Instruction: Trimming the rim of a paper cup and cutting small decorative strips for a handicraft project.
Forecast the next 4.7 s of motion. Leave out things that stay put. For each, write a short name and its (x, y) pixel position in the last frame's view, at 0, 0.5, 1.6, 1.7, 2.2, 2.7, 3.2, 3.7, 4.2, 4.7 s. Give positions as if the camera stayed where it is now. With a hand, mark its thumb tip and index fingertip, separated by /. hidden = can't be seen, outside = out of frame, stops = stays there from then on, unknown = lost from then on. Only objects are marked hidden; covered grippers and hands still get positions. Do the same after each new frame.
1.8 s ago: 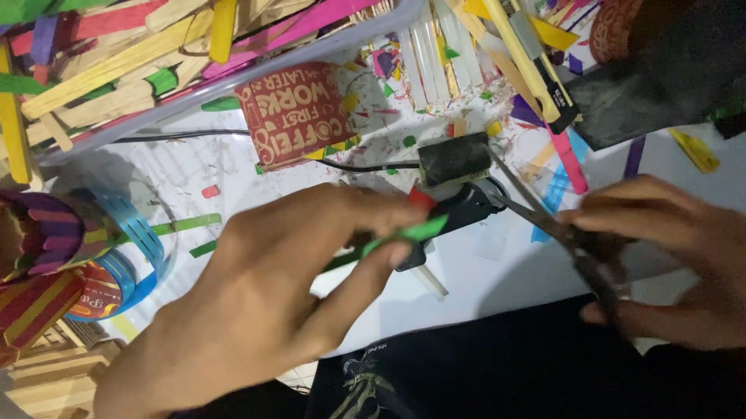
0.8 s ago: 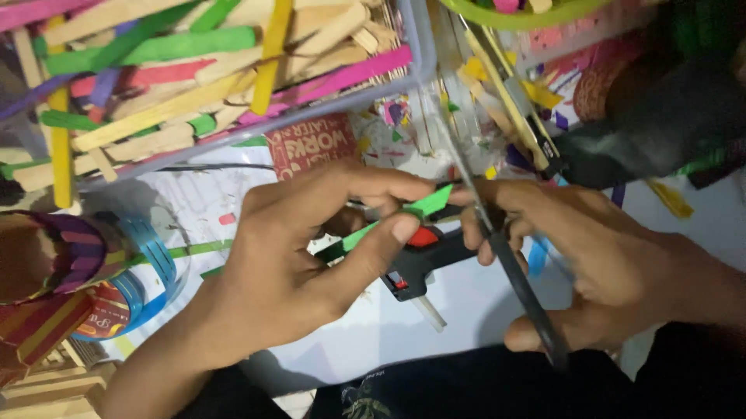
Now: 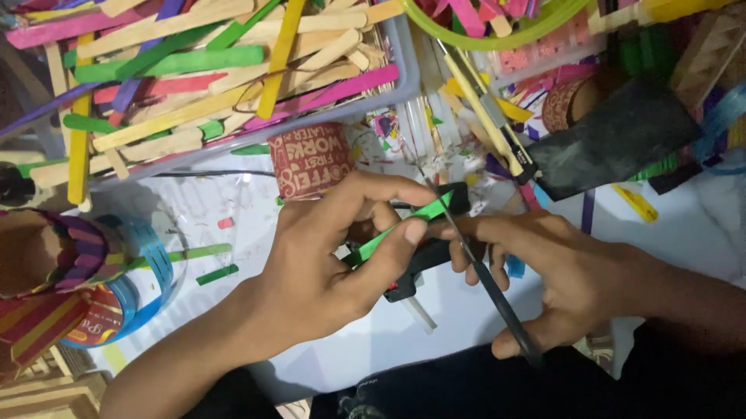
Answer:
black-handled scissors: (472, 256) (470, 256) (455, 239) (451, 227) (466, 244) (461, 246) (455, 248) (445, 263) (360, 272) (525, 243)
green craft stick: (396, 230) (400, 238) (396, 206) (391, 192) (397, 219) (399, 221) (402, 214) (270, 142) (214, 188) (418, 220)
black hot glue gun: (422, 258) (422, 258) (422, 258) (422, 258) (422, 258) (422, 258) (422, 258) (422, 258) (309, 252) (285, 234)
left hand: (414, 228)/(423, 193) (418, 238)/(428, 204) (395, 211)/(408, 181) (388, 203)/(398, 173) (407, 222)/(415, 193) (403, 226)/(414, 195) (396, 225)/(404, 194) (275, 183)/(274, 164) (268, 400)/(269, 351) (405, 245)/(415, 205)
right hand: (495, 350)/(439, 224) (491, 347)/(439, 224) (482, 332)/(424, 210) (479, 324)/(421, 207) (493, 330)/(434, 218) (492, 334)/(428, 222) (488, 330)/(419, 222) (489, 358)/(431, 240) (407, 366)/(345, 258) (555, 355)/(489, 227)

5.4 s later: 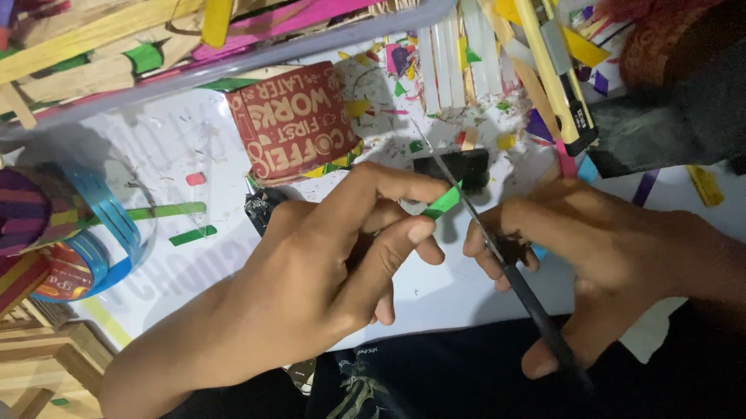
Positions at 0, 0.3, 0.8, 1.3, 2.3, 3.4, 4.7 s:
black-handled scissors: (499, 258) (490, 255) (486, 245) (484, 239) (478, 247) (469, 246) (558, 192)
left hand: (419, 237)/(439, 195) (420, 237)/(433, 195) (418, 228)/(436, 191) (418, 227)/(434, 191) (420, 232)/(424, 210) (417, 239)/(432, 215) (356, 253)/(416, 230)
right hand: (531, 366)/(464, 256) (519, 360)/(457, 248) (518, 354)/(459, 244) (505, 344)/(456, 248) (498, 351)/(442, 236) (493, 345)/(450, 256) (560, 294)/(544, 157)

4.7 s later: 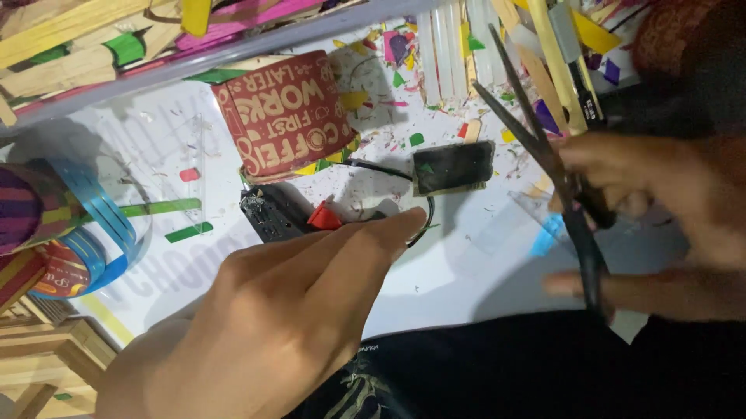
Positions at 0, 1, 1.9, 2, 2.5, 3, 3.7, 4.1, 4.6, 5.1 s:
black-handled scissors: (565, 186) (549, 135) stops
black hot glue gun: (286, 221) (286, 221) (299, 276) (299, 288) (452, 396) (457, 410) (525, 333) (516, 340) (583, 345) (620, 298)
red printed paper cup with green and yellow trim: (283, 116) (288, 113) (269, 157) (254, 154) (233, 154) (292, 183) (322, 213) (337, 212) (377, 200) (348, 202)
left hand: (350, 252)/(413, 229) (343, 185)/(302, 99) (297, 235)/(213, 113) (285, 221)/(197, 105) (307, 206)/(240, 123) (363, 200)/(318, 154) (369, 247)/(343, 191) (376, 252)/(338, 186) (396, 288)/(362, 202) (405, 277)/(356, 208)
right hand: (565, 292)/(551, 149) (514, 237)/(504, 211) (322, 292)/(283, 282) (334, 304)/(294, 299) (486, 377)/(455, 329) (470, 369)/(428, 351) (521, 274)/(464, 265) (504, 343)/(515, 287) (580, 286)/(475, 222) (629, 239)/(501, 232)

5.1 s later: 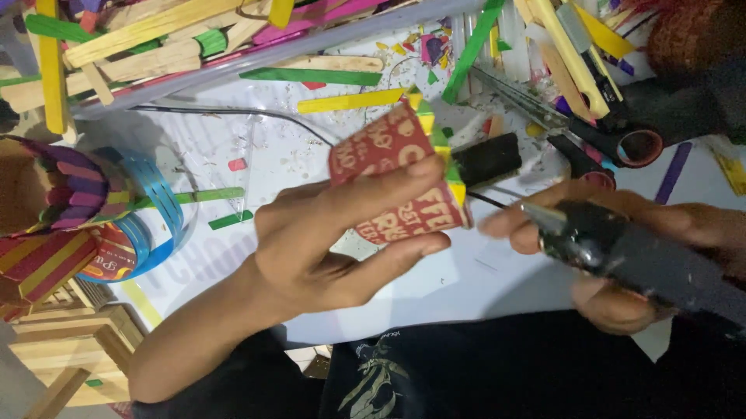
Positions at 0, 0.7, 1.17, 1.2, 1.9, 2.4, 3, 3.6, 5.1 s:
black hot glue gun: (641, 262) (605, 282) (605, 281) (605, 281) (604, 284) (608, 282) (608, 281) (611, 277) (612, 283)
left hand: (445, 245)/(412, 172) (441, 243)/(411, 192) (438, 244)/(408, 196) (440, 243)/(409, 195) (447, 242)/(416, 195) (446, 242)/(417, 194) (445, 244)/(416, 196) (444, 244)/(417, 191) (440, 249)/(411, 198)
right hand: (648, 211)/(526, 217) (585, 237)/(535, 277) (584, 239)/(538, 279) (586, 238)/(533, 269) (586, 240)/(539, 288) (588, 235)/(561, 298) (592, 232)/(561, 296) (592, 228)/(559, 291) (593, 237)/(544, 280)

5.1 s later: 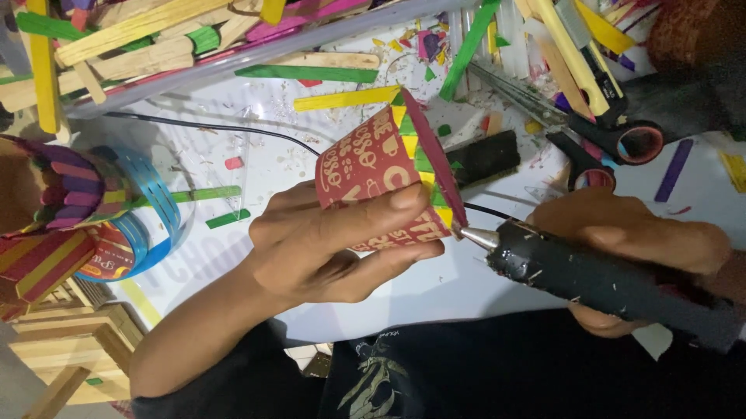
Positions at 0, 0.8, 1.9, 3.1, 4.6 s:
black hot glue gun: (606, 283) (604, 278) (388, 261) (419, 257) (419, 257)
red printed paper cup with green and yellow trim: (390, 171) (395, 172) (100, 127) (316, 145) (375, 148)
small green triangle piece: hidden hidden (456, 169) hidden (487, 182)
left hand: (433, 249)/(403, 199) (439, 245)/(408, 195) (198, 216)/outside (310, 204)/(263, 157) (417, 216)/(375, 163)
right hand: (589, 236)/(540, 279) (583, 231)/(560, 300) (410, 267)/(379, 267) (482, 152)/(457, 163) (505, 182)/(502, 158)

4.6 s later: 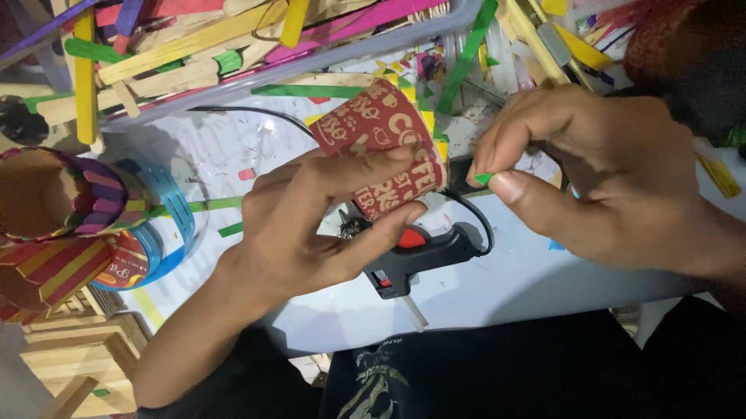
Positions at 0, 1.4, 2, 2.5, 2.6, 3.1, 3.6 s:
red printed paper cup with green and yellow trim: (382, 149) (418, 151) (421, 155) stops
small green triangle piece: (483, 178) (500, 194) (496, 195) (495, 191) (495, 190) (498, 197) (498, 198)
left hand: (421, 211)/(383, 161) (446, 231)/(430, 205) (444, 237)/(433, 210) (443, 239)/(435, 212) (442, 237)/(435, 210) (441, 232)/(437, 219) (444, 233)/(436, 221)
right hand: (500, 178)/(495, 157) (508, 213)/(515, 190) (500, 207)/(510, 184) (495, 201)/(512, 176) (496, 199)/(514, 173) (495, 209)/(510, 181) (495, 209)/(509, 181)

